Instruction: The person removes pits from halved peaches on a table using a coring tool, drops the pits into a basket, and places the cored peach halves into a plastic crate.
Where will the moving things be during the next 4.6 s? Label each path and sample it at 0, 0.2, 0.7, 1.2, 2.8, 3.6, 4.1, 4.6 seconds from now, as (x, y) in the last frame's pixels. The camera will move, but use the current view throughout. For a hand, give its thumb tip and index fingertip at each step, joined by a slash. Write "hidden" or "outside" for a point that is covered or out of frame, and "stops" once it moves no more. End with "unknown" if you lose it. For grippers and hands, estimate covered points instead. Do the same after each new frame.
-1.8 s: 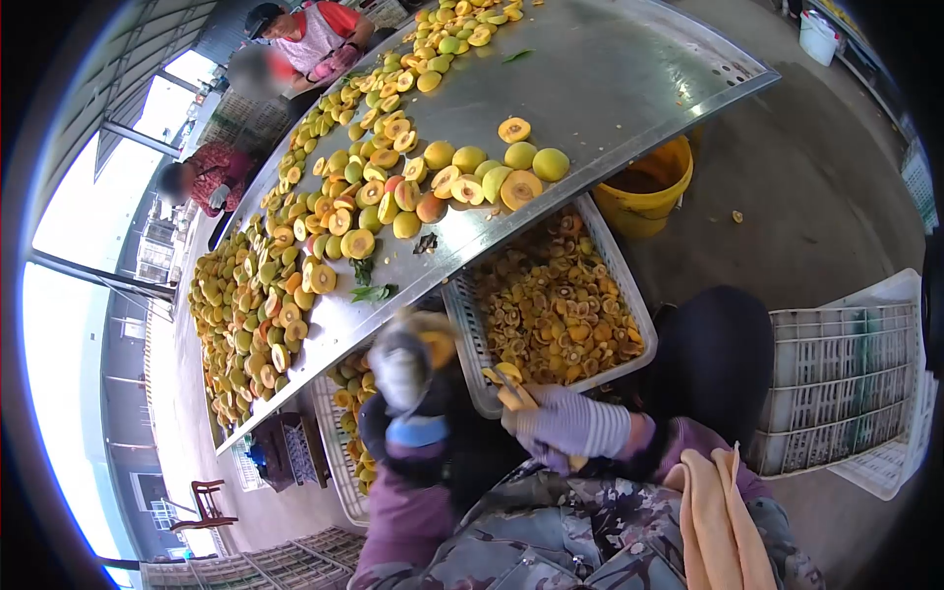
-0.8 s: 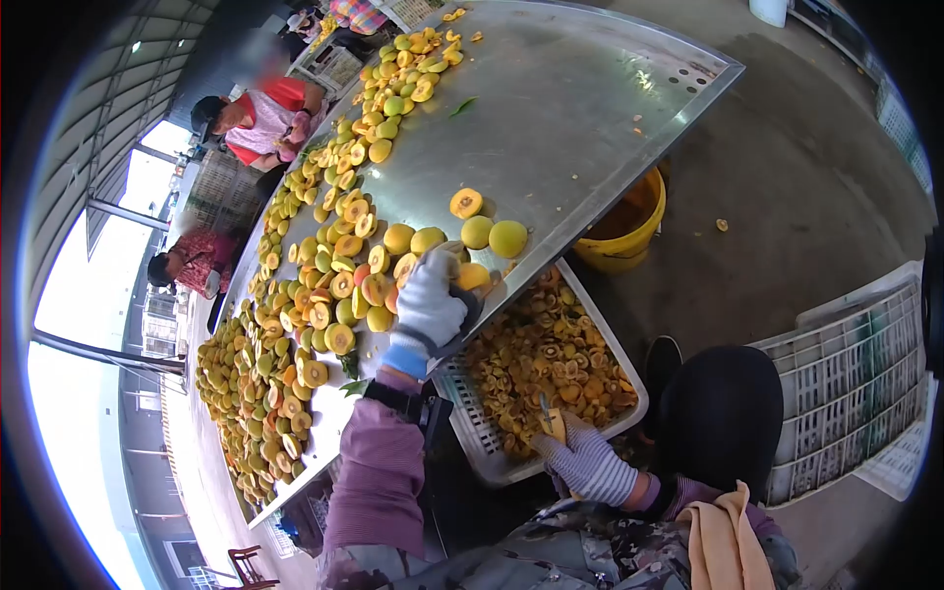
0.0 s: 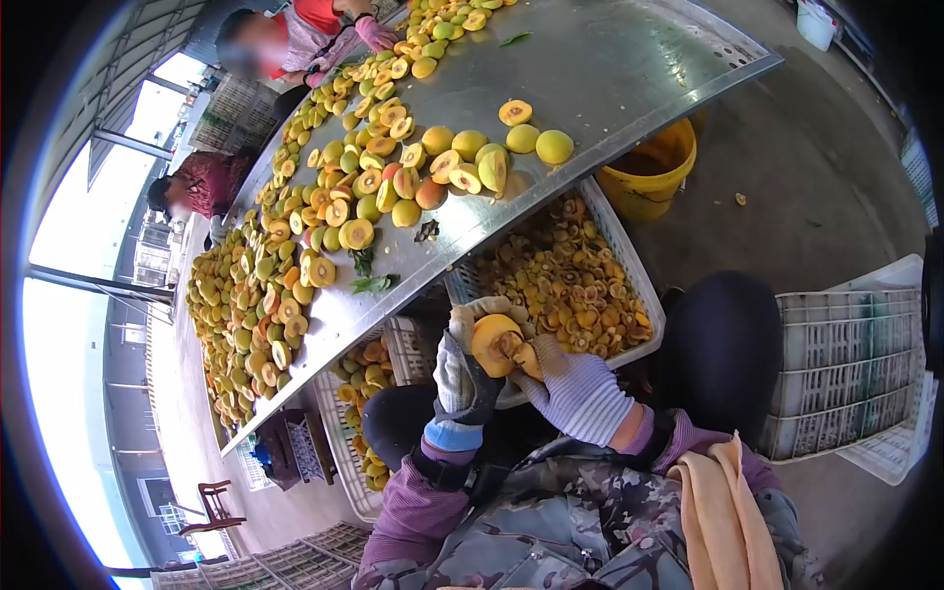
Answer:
wooden-handled coring tool: (525, 358) (523, 364) (533, 375) hidden (556, 360) (573, 366) hidden hidden
large yellow peach half: (496, 342) (498, 349) (533, 342) (552, 335) (382, 347) hidden hidden hidden
left hand: (451, 314)/(503, 308) (456, 326)/(504, 316) (507, 348)/(522, 315) (520, 319)/(548, 306) (336, 341)/(374, 320) (322, 444)/(305, 429) unknown
right hand: (520, 379)/(538, 351) (518, 385)/(536, 354) (522, 398)/(516, 392) (548, 390)/(538, 393) (576, 376)/(576, 367) (576, 375)/(584, 362) unknown

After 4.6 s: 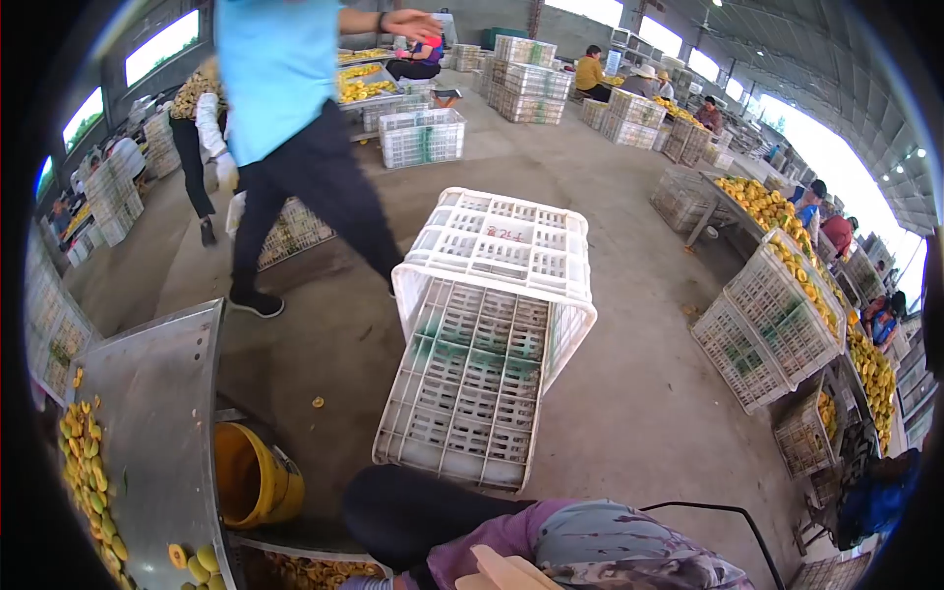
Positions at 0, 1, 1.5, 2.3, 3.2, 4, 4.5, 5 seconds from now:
left hand: outside/(215, 589) outside outside outside outside outside unknown

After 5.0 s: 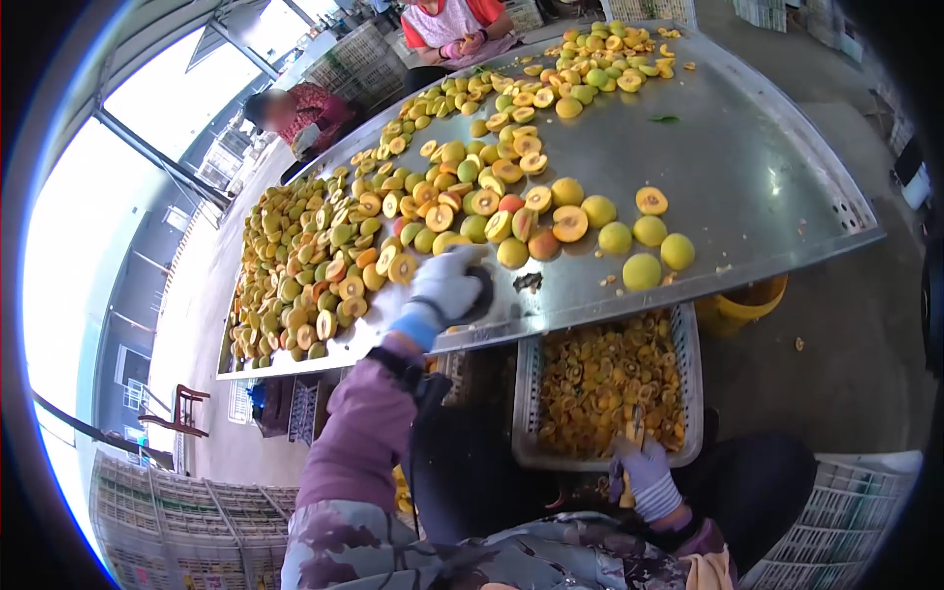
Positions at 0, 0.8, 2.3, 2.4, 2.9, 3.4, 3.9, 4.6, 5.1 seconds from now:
wooden-handled coring tool: (636, 429) (602, 446) hidden hidden (569, 496) (614, 443) (633, 442) (620, 438) (585, 448)
yellow-green peach half: (512, 252) (540, 388) (601, 462) (600, 461) (584, 468) hidden hidden hidden hidden
yellow-green peach half: (642, 271) (642, 271) (642, 271) (642, 271) (642, 271) (642, 271) (641, 273) (559, 375) (571, 425)
left hand: (477, 274)/(485, 254) (516, 386)/(547, 363) (592, 465)/(604, 446) (600, 459)/(596, 447) (570, 437)/(599, 450) (352, 411)/(350, 411) (629, 277)/(651, 254) (536, 344)/(587, 351) (545, 397)/(590, 405)
right hand: (616, 444)/(617, 454) (587, 457)/(610, 441) (569, 501)/(566, 479) (565, 503)/(565, 483) (544, 513)/(545, 520) (593, 450)/(594, 465) (617, 453)/(619, 464) (607, 452)/(634, 438) (578, 464)/(601, 449)

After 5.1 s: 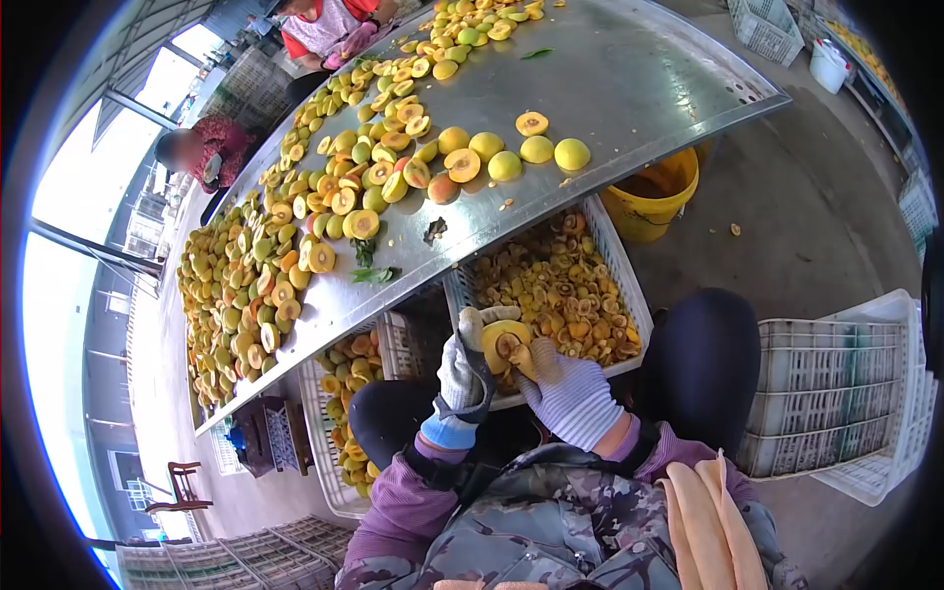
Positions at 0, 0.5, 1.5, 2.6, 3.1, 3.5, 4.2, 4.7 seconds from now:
wooden-handled coring tool: (522, 358) (520, 383) (518, 403) (610, 314) (597, 327) (545, 347) (548, 385) (538, 371)
yellow-green peach half: (504, 344) (511, 354) (532, 344) hidden hidden hidden hidden hidden
yellow-green peach half: (537, 149) (537, 149) (537, 149) (537, 149) (514, 154) (528, 330) (540, 352) hidden
left hand: (457, 312)/(512, 315) (498, 327)/(510, 342) (530, 342)/(528, 345) (503, 160)/(509, 130) (503, 133)/(522, 129) (488, 297)/(542, 302) (534, 316)/(552, 341) (327, 386)/(317, 378)
right hand: (522, 377)/(539, 355) (511, 401)/(520, 380) (500, 422)/(504, 426) (590, 323)/(593, 331) (582, 340)/(593, 329) (543, 370)/(560, 341) (528, 403)/(528, 404) (523, 372)/(523, 386)

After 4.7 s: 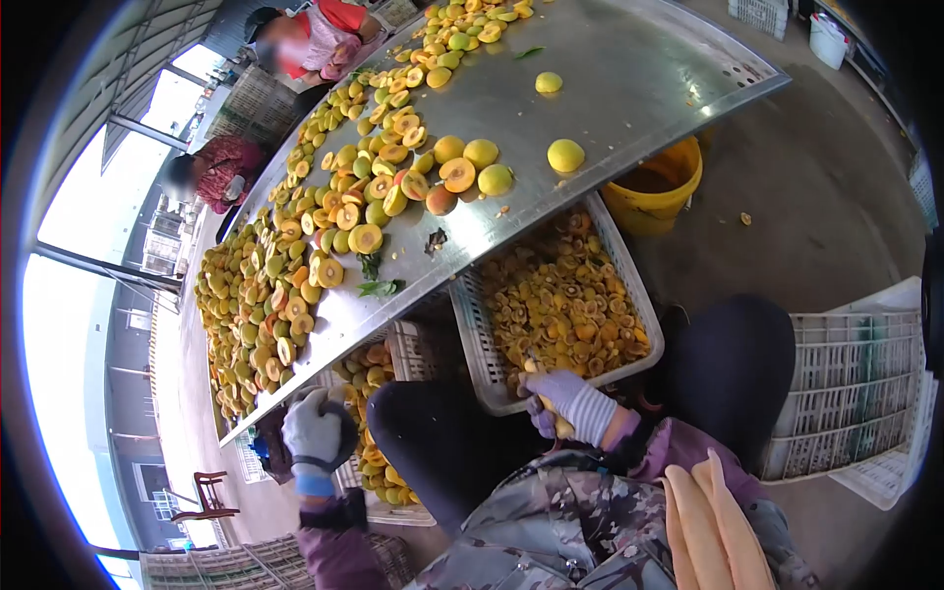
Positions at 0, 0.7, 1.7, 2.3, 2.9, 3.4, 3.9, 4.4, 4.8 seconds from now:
wooden-handled coring tool: (537, 379) (591, 328) (524, 383) (527, 387) (535, 364) (533, 366) (530, 390) (528, 394) (531, 363)
yellow-green peach half: (496, 180) (496, 185) (509, 363) (519, 360) (512, 339) (516, 353) (521, 362) (529, 361) hidden
left hand: (336, 399)/(326, 391) (495, 192)/(496, 165) (466, 331)/(519, 344) (499, 315)/(529, 346) (513, 332)/(511, 317) (492, 329)/(510, 317) (502, 332)/(535, 349) (486, 336)/(538, 346) (324, 414)/(312, 397)
right hand: (521, 380)/(523, 394) (574, 340)/(580, 344) (523, 405)/(542, 379) (523, 407)/(539, 380) (530, 385)/(547, 358) (532, 387)/(551, 355) (513, 414)/(511, 401) (512, 410)/(529, 434) (519, 374)/(524, 390)

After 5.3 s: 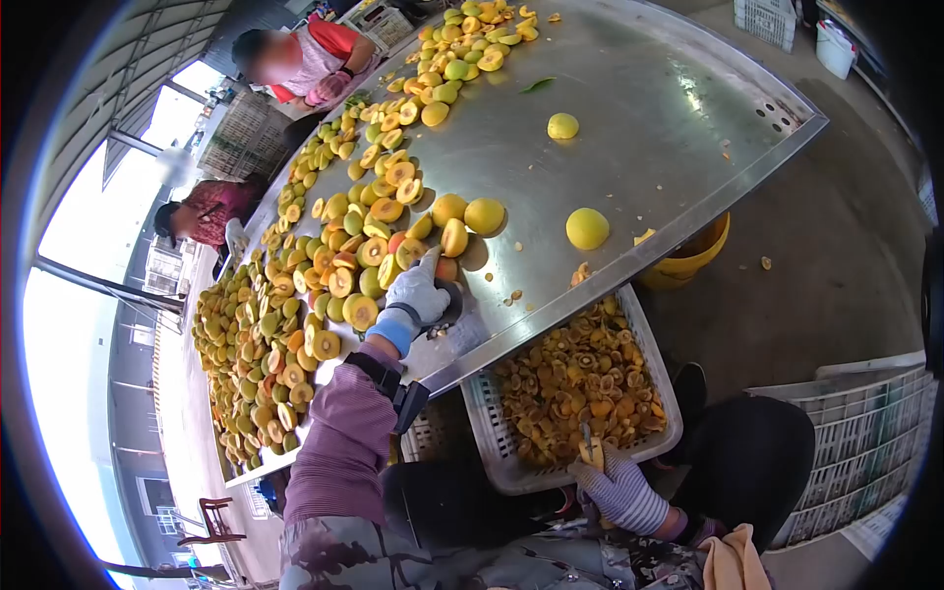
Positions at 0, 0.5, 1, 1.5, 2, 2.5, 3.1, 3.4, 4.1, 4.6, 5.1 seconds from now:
wooden-handled coring tool: (592, 451) (546, 482) (539, 500) (541, 525) (545, 527) (508, 551) (554, 473) (566, 457) (531, 488) (536, 496) (540, 509)
red-blushed peach half: (445, 270) (487, 452) (518, 504) (535, 522) (546, 520) (489, 539) hidden hidden hidden hidden hidden
yellow-green peach half: (361, 313) (361, 313) (361, 313) (361, 313) (361, 313) (361, 313) (361, 313) (361, 313) (470, 441) (517, 487) (525, 503)
left hand: (444, 287)/(438, 248) (440, 414)/(498, 407) (472, 486)/(525, 454) (511, 496)/(546, 483) (505, 490)/(559, 485) (454, 516)/(504, 489) (305, 489)/(290, 480) (340, 332)/(328, 306) (419, 419)/(473, 417) (473, 477)/(525, 454) (485, 508)/(532, 483)
right hand: (573, 467)/(578, 470) (539, 499)/(562, 476) (529, 523)/(545, 495) (525, 552)/(520, 538) (527, 546)/(541, 562) (501, 571)/(519, 580) (545, 487)/(550, 500) (553, 480)/(558, 483) (523, 506)/(547, 483) (534, 513)/(552, 492) (525, 532)/(536, 505)

